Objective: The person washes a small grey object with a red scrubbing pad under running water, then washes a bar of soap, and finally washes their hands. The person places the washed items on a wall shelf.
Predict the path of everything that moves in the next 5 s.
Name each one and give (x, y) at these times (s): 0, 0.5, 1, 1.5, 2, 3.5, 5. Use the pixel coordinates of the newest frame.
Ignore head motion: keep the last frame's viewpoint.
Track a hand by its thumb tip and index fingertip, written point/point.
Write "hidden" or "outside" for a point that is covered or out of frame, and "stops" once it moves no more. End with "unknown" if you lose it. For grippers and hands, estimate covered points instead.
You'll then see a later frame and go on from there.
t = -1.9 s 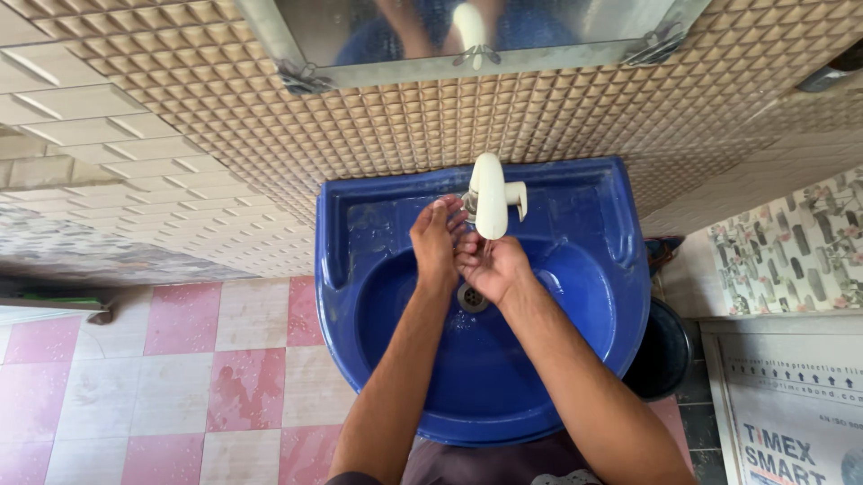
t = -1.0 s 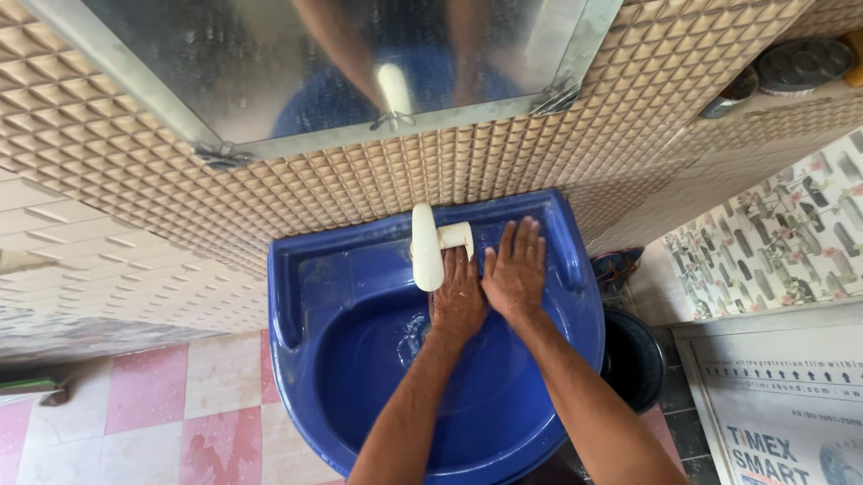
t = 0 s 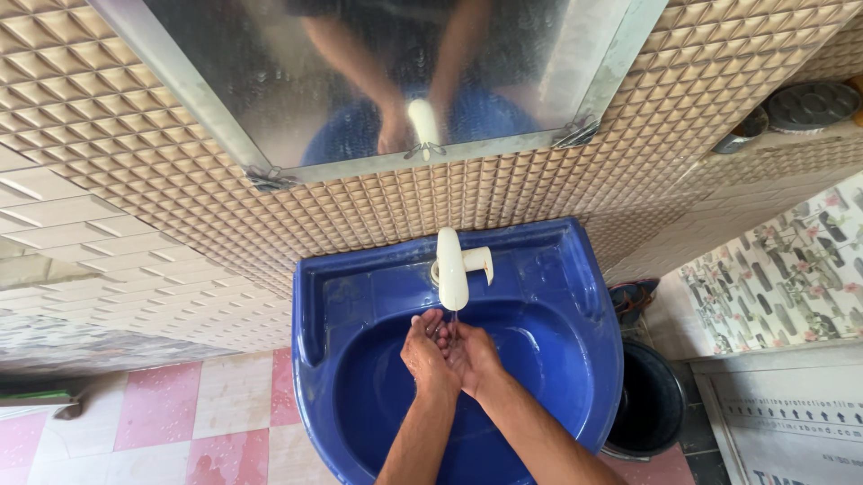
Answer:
left hand: (414, 319)/(435, 313) (460, 293)/(477, 288) (490, 301)/(478, 277) (398, 325)/(427, 318) (460, 309)/(477, 304) (402, 337)/(422, 323) (442, 418)/(438, 397)
right hand: (453, 321)/(449, 328) (487, 291)/(484, 288) (514, 273)/(531, 247) (457, 324)/(456, 327) (493, 306)/(493, 312) (442, 315)/(444, 317) (453, 318)/(452, 320)

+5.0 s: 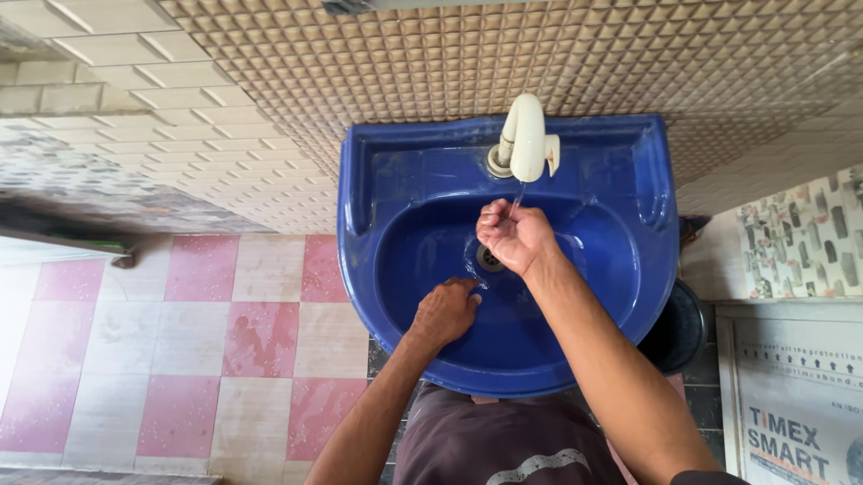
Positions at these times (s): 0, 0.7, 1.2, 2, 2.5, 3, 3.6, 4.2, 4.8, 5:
left hand: (477, 299)/(474, 281) (400, 284)/(410, 264) (386, 231)/(379, 188) (360, 142)/(345, 115) (357, 148)/(343, 118) (390, 178)/(380, 154) (430, 199)/(414, 165) (469, 162)/(474, 155) (526, 127)/(513, 100) (487, 178)/(501, 171)
right hand: (502, 207)/(503, 208) (496, 197)/(497, 199) (412, 210)/(397, 212) (500, 173)/(490, 172) (486, 161)/(471, 155) (497, 189)/(498, 188) (475, 162)/(455, 164) (531, 191)/(534, 193) (586, 90)/(564, 93) (526, 201)/(514, 200)

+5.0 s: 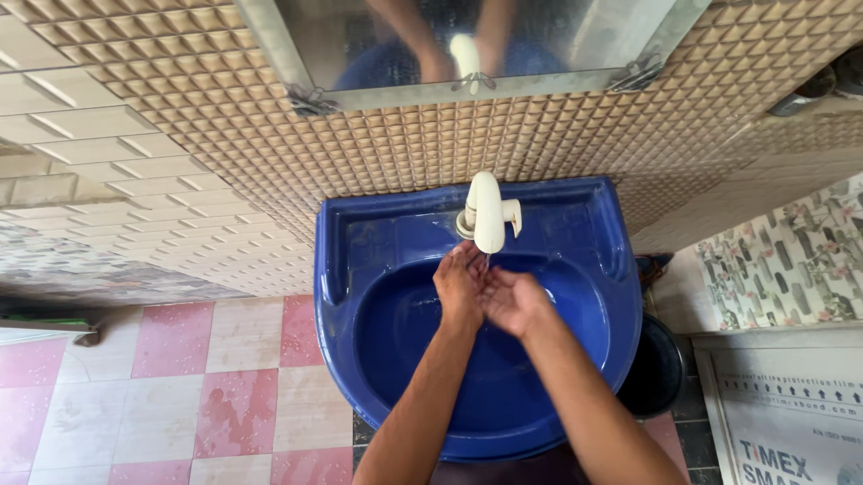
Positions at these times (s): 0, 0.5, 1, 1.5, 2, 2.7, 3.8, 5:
left hand: (458, 249)/(470, 242) (469, 243)/(481, 239) (465, 221)/(487, 205) (467, 263)/(483, 262) (425, 291)/(435, 274) (383, 303)/(366, 268) (355, 382)/(358, 351) (371, 420)/(383, 391)
right hand: (497, 268)/(485, 268) (493, 248)/(484, 247) (490, 221)/(490, 210) (534, 229)/(524, 229) (483, 274)/(482, 274) (468, 256)/(467, 257) stops

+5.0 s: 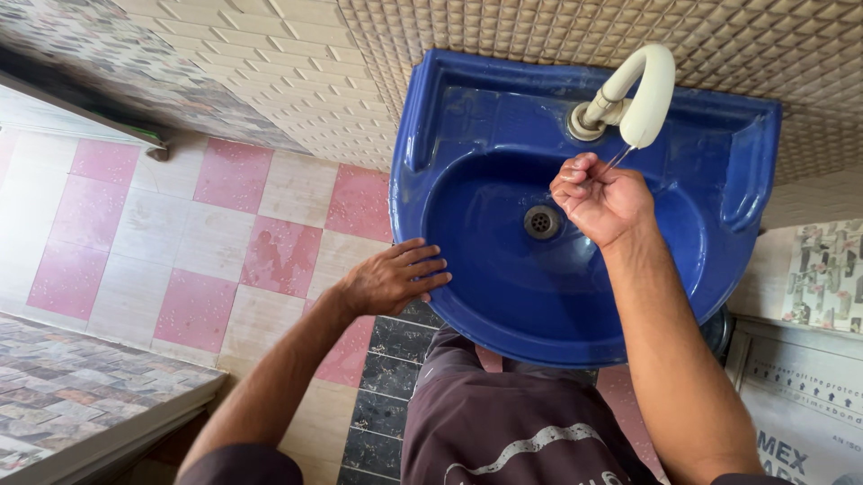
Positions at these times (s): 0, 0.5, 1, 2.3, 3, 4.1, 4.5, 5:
left hand: (430, 301)/(449, 277) (452, 325)/(462, 288) (484, 357)/(494, 315) (564, 375)/(564, 329) (625, 367)/(607, 331) (622, 371)/(637, 339) (651, 371)/(677, 359) (690, 338)/(716, 323)
right hand: (591, 158)/(595, 160) (489, 267)/(475, 276) (583, 169)/(572, 167) (601, 173)/(585, 177) (609, 274)/(609, 295) (580, 179)/(588, 181) (672, 221)/(670, 239) (740, 237)/(718, 239)

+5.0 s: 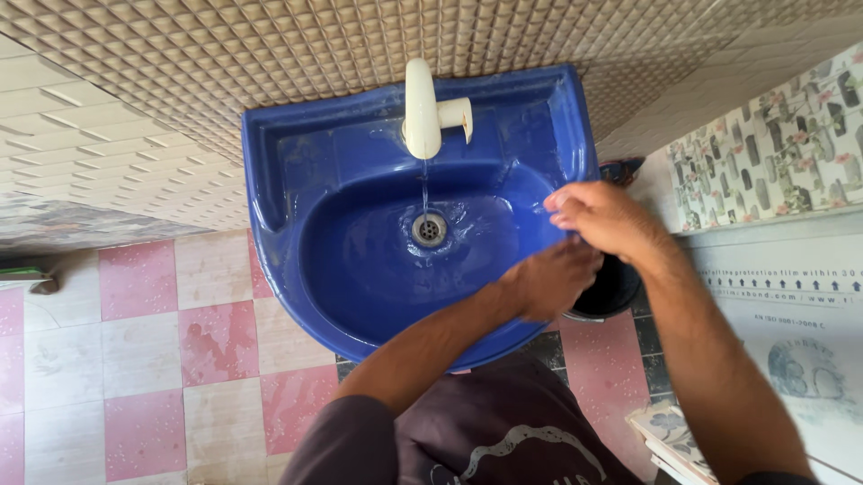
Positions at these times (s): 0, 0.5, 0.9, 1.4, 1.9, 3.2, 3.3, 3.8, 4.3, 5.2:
left hand: (566, 297)/(583, 274) (575, 246)/(591, 214) (459, 258)/(457, 244) (471, 195)/(494, 199) (431, 167)/(455, 157) (402, 110)/(442, 126) (392, 97)/(431, 110) (403, 159)/(412, 147) (398, 163)/(419, 175) (414, 136)/(407, 109)
right hand: (560, 199)/(548, 205) (467, 180)/(456, 175) (411, 192)/(416, 192) (504, 153)/(513, 148) (490, 159)/(479, 152) (424, 120)/(452, 139) (417, 121)/(406, 128) (469, 121)/(454, 113) (417, 192)/(420, 189) (456, 21)/(436, 47)

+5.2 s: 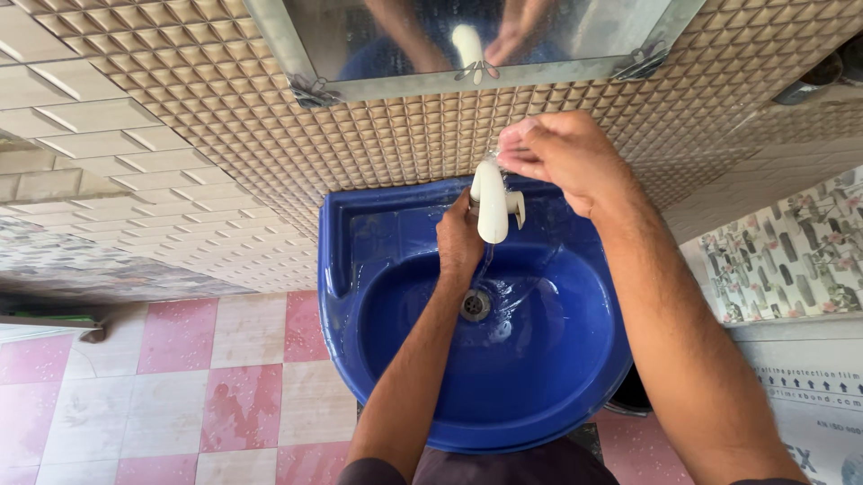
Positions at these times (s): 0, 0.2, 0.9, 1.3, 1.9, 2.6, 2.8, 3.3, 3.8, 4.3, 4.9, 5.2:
left hand: (476, 208)/(471, 186) (467, 214)/(469, 196) (476, 214)/(491, 204) (476, 206)/(489, 196) (471, 253)/(473, 250) (423, 235)/(407, 207) (417, 228)/(385, 197) (353, 228)/(335, 201) (336, 264)/(314, 254) (319, 249)/(313, 231) (356, 348)/(352, 326) (382, 363)/(378, 348)
right hand: (528, 126)/(509, 143) (524, 209)/(508, 214) (520, 192)/(503, 191) (509, 200)/(508, 179) (484, 263)/(479, 261) (453, 205)/(433, 206) (480, 235)/(474, 233) (400, 222)/(390, 219) (483, 232)/(473, 231) (379, 257)/(363, 262) (481, 236)/(482, 238) (435, 250)/(433, 257)

